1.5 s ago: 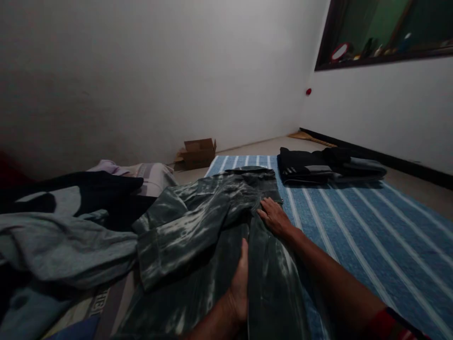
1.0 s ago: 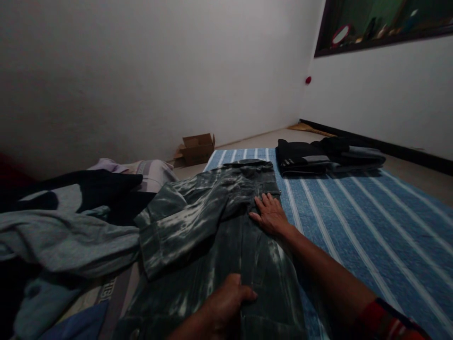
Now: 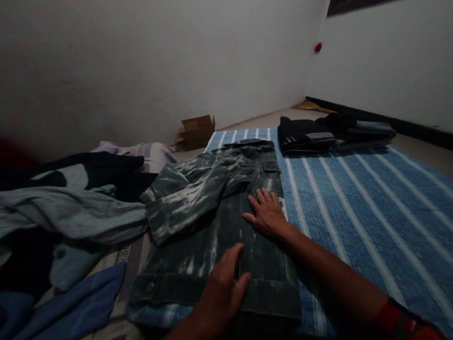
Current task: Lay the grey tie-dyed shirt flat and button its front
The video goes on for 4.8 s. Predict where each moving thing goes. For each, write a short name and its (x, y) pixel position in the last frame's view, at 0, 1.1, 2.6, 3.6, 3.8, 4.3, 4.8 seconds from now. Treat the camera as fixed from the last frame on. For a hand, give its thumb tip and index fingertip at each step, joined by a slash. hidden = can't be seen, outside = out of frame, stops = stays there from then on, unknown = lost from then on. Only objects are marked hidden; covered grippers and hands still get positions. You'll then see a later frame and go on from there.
grey tie-dyed shirt: (221, 219) (221, 219) (221, 219) (216, 201) stops
left hand: (243, 275)/(244, 248) (267, 212)/(265, 198) (275, 199)/(264, 184) (278, 202)/(265, 185) stops
right hand: (243, 215)/(249, 197) (242, 275)/(231, 253) (253, 221)/(251, 219) (264, 149)/(265, 149) (266, 148)/(264, 149) (265, 149)/(258, 150) (262, 150)/(257, 151)

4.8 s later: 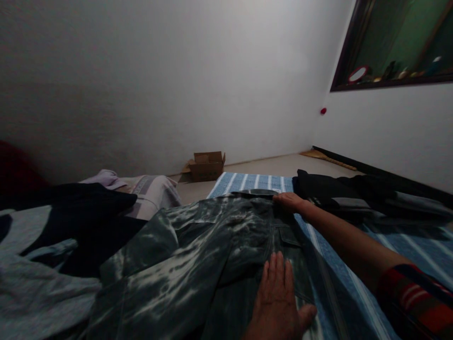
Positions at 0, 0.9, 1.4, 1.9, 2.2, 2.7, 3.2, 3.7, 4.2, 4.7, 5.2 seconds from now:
grey tie-dyed shirt: (216, 277) (217, 276) (216, 278) (216, 278) (218, 278) (218, 280) (217, 287) (216, 293) (217, 292) (217, 292) (218, 295)
left hand: (318, 311)/(289, 263) (318, 313)/(290, 263) (318, 312)/(290, 263) (318, 311)/(290, 263) (318, 311)/(291, 264) (319, 310)/(291, 262) (317, 309)/(293, 257) (290, 299)/(289, 274) (295, 308)/(286, 275) (283, 307)/(284, 288) (281, 318)/(286, 292)
right hand: (283, 205)/(276, 204) (283, 200)/(279, 201) (283, 204)/(276, 203) (276, 204)/(272, 204) (274, 201)/(271, 202) (270, 218)/(271, 219) (274, 238)/(271, 234) (284, 252)/(274, 245) (284, 260)/(276, 251) (283, 261)/(276, 253) (272, 259)/(265, 252)

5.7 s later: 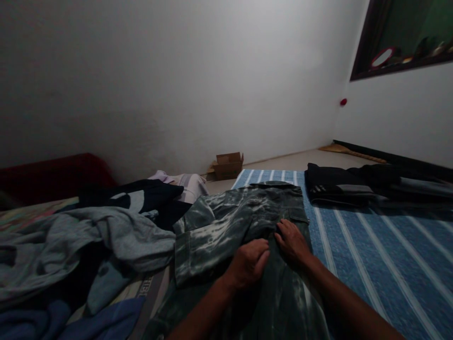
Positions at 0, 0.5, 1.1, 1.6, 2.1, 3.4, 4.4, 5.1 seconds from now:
left hand: (267, 253)/(273, 254) (213, 230)/(214, 225) (207, 203)/(210, 202) (224, 194)/(226, 192) (255, 234)/(255, 237) (267, 224)/(258, 222) stops

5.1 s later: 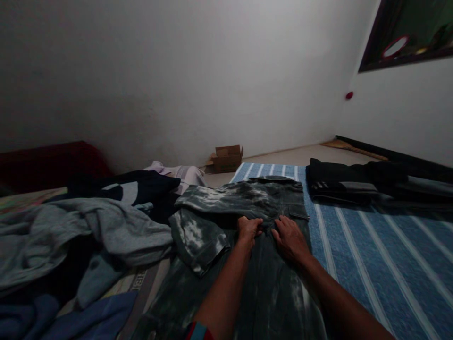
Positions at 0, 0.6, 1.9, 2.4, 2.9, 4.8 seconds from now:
right hand: (274, 230)/(274, 223) (271, 232)/(272, 227) (267, 230)/(269, 230) stops

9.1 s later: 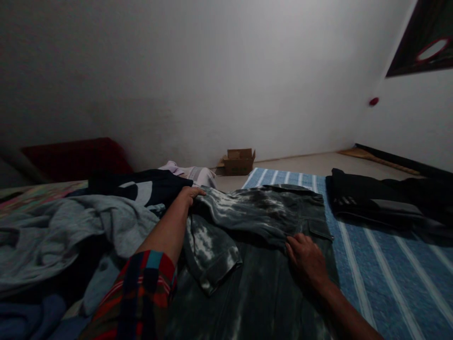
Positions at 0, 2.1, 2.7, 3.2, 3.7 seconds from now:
grey tie-dyed shirt: (249, 263) (257, 270) stops
left hand: (210, 194)/(203, 191) outside outside (244, 258)/(247, 263) unknown
right hand: (288, 245)/(287, 245) (299, 231)/(298, 239) (301, 241)/(308, 241) (294, 240)/(298, 243) (303, 269)/(297, 266)

